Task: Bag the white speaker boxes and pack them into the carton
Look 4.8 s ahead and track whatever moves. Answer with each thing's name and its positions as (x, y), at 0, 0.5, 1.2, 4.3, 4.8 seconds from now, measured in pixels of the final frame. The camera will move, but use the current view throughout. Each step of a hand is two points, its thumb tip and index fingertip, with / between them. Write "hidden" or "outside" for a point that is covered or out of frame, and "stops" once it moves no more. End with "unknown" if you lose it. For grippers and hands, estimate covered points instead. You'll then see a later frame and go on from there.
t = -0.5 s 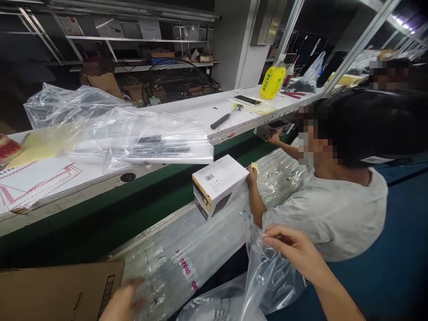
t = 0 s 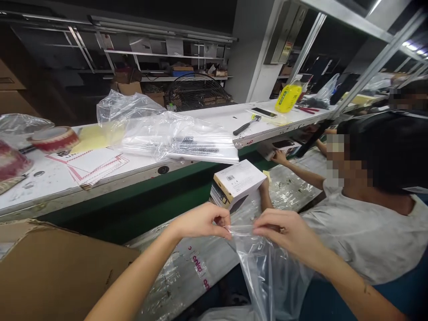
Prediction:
clear plastic bag: (267, 272) (244, 273) (281, 254) (254, 225) (244, 234)
white speaker box: (235, 187) (235, 187) (235, 187) (248, 225) (242, 237)
left hand: (238, 240)/(229, 236) (210, 208)/(199, 213) (221, 226)/(226, 235) unknown
right hand: (253, 226)/(252, 232) (285, 235)/(271, 236) (271, 203)/(274, 210) (277, 182)/(274, 189) unknown

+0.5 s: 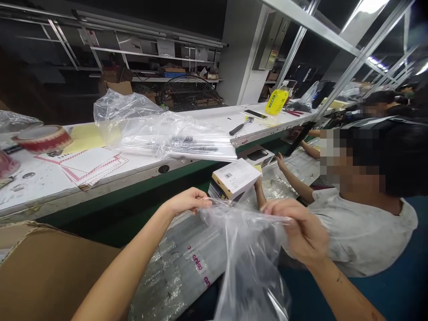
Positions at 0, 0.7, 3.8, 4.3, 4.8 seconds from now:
clear plastic bag: (251, 259) (281, 241) (250, 221) (241, 230) (232, 240)
white speaker box: (234, 183) (234, 183) (245, 220) (240, 233) (234, 247)
left hand: (213, 204)/(202, 209) (225, 219)/(229, 228) unknown
right hand: (286, 219)/(275, 222) (269, 196)/(271, 203) (269, 179)/(267, 186) unknown

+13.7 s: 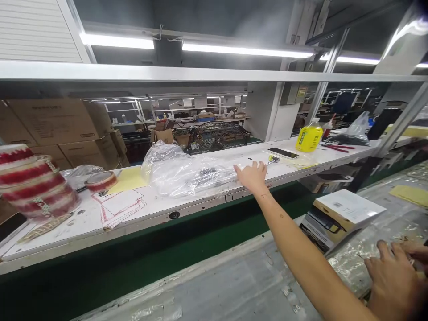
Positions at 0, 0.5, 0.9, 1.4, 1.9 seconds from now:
clear plastic bag: (207, 178) (197, 178) (194, 174) (192, 173) (193, 167)
right hand: (236, 167)/(243, 170) (229, 160)/(231, 162) (233, 164)/(231, 157) (231, 161)/(237, 160) (225, 137)/(224, 130)

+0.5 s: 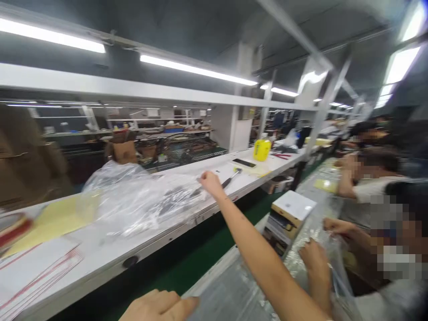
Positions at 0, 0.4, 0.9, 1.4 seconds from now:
clear plastic bag: (164, 203) (160, 200) (157, 200) (158, 193)
right hand: (199, 179)/(201, 179) (203, 182)/(201, 174) (201, 179)/(206, 178) (192, 156)/(191, 148)

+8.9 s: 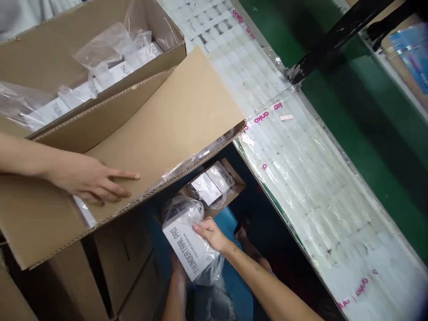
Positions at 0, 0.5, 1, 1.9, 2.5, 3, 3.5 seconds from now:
white speaker box: (189, 243) (191, 204) (194, 198) hidden hidden hidden hidden
clear plastic bag: hidden hidden (179, 240) hidden outside outside hidden
right hand: (193, 223)/(205, 235) (188, 203)/(192, 205) (210, 242)/(206, 245) unknown

